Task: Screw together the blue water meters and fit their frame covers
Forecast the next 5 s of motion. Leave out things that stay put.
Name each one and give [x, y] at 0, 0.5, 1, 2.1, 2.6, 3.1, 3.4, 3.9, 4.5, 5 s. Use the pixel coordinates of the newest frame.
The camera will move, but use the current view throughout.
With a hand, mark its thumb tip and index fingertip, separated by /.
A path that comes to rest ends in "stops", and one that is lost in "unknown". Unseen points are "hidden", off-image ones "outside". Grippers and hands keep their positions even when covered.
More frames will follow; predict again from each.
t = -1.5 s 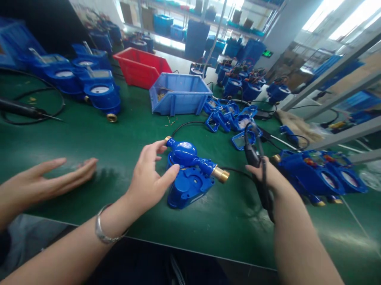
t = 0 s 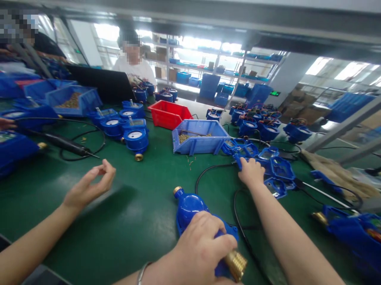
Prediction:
blue water meter with brass fittings: [202, 226] [202, 227] [197, 223] [206, 265] outside outside outside outside outside outside
bunch of blue frame covers: [247, 161] [149, 174] [105, 173] stops
left hand: outside/[232, 251] outside/[234, 252] outside/[239, 252] [216, 260]/[218, 250] [197, 269]/[203, 257] [209, 271]/[213, 259] [213, 265]/[217, 254] [229, 277]/[228, 263] outside/[230, 253] outside
right hand: [243, 169]/[242, 160] [162, 174]/[145, 168] [120, 162]/[111, 150] [226, 279]/[216, 230] [244, 262]/[226, 240] [244, 259]/[226, 238] [246, 263]/[227, 240] [250, 257]/[230, 239] [254, 270]/[242, 249] outside/[249, 257]

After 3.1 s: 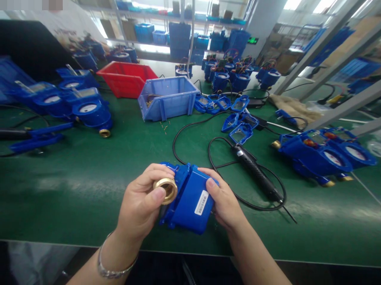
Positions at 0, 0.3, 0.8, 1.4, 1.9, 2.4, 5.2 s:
blue water meter with brass fittings: [185, 198] [186, 198] [191, 197] [201, 196] [209, 200] [195, 196] [52, 135]
blue water meter with brass fittings: [313, 158] [313, 158] [313, 158] [313, 158] [313, 158] [313, 158] [199, 174]
left hand: [166, 187]/[173, 181] [170, 182]/[176, 177] [184, 186]/[187, 180] [196, 230]/[186, 172] [185, 251]/[183, 251] [178, 213]/[195, 199] [132, 185]/[122, 170]
right hand: [205, 177]/[196, 171] [206, 179]/[196, 172] [209, 174]/[199, 171] [215, 184]/[210, 176] [230, 189]/[216, 180] [213, 175]/[200, 178] [193, 171]/[202, 155]

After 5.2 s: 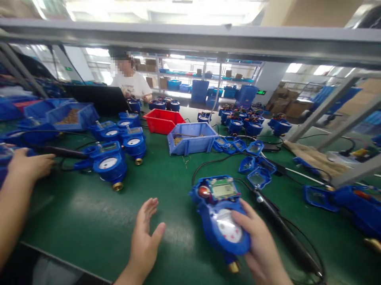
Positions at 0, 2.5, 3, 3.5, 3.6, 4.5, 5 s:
blue water meter with brass fittings: [221, 218] hidden [142, 186] stops
blue water meter with brass fittings: hidden outside outside [299, 239] [246, 227] [200, 235] [200, 229]
blue frame cover with clear window: hidden outside outside [285, 259] [266, 253] [234, 260] [225, 255]
left hand: [160, 217]/[151, 200] [313, 275]/[306, 243] unknown
right hand: [217, 213]/[222, 197] outside [362, 238]/[345, 226] unknown

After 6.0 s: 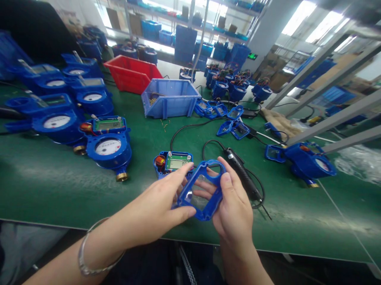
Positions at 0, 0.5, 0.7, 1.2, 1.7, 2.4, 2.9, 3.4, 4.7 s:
blue frame cover with clear window: [202, 190] [211, 188] [212, 190] [210, 191] [221, 202] [218, 196] [219, 206] [217, 178] [174, 160]
left hand: [191, 200]/[194, 169] [199, 219]/[199, 197] [206, 228]/[203, 206] [211, 227]/[215, 193] unknown
right hand: [223, 168]/[219, 158] [232, 167]/[228, 157] [229, 168]/[224, 158] [226, 168]/[220, 160] [238, 173]/[229, 165] [234, 172]/[225, 165] [259, 183]/[228, 164] [228, 188]/[213, 152] [179, 172]/[170, 149]

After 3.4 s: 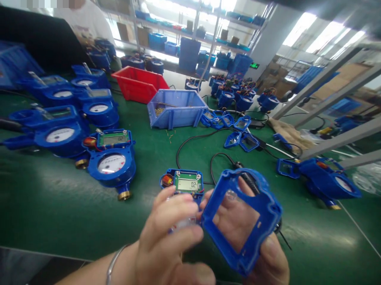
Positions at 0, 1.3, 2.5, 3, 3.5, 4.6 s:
blue water meter with brass fittings: [182, 198] [179, 206] [184, 208] [183, 208] [187, 204] [186, 206]
blue frame cover with clear window: [240, 220] [182, 181] [184, 183] [182, 183] [189, 190] [175, 232]
right hand: [259, 240]/[231, 181] [188, 195]/[178, 169] [199, 161]/[191, 165] [194, 165]/[189, 174] [203, 182]/[198, 166] [203, 254]/[204, 226]

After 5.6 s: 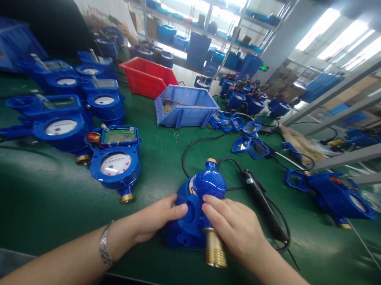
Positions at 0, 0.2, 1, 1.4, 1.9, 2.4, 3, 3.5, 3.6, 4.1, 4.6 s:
blue water meter with brass fittings: [199, 210] [193, 204] [185, 193] [183, 195] stops
blue frame cover with clear window: [182, 237] [172, 230] hidden hidden hidden [167, 221] [163, 221] stops
small brass screws: [177, 135] [177, 135] hidden hidden hidden [224, 165] [201, 193] [205, 194] [205, 194] [209, 213] [203, 223]
left hand: [192, 208]/[197, 201] [191, 202]/[197, 198] [177, 194]/[181, 188] [177, 193]/[183, 188] [176, 192]/[183, 191] [176, 191]/[184, 193] stops
right hand: [211, 218]/[202, 208] [197, 207]/[190, 201] [169, 139]/[172, 127] [181, 146]/[180, 141] [189, 140]/[191, 138] [222, 160]/[222, 163] [195, 196]/[201, 192] [209, 193]/[211, 187] [211, 193]/[213, 187] [211, 211]/[212, 205] [199, 223]/[205, 225]

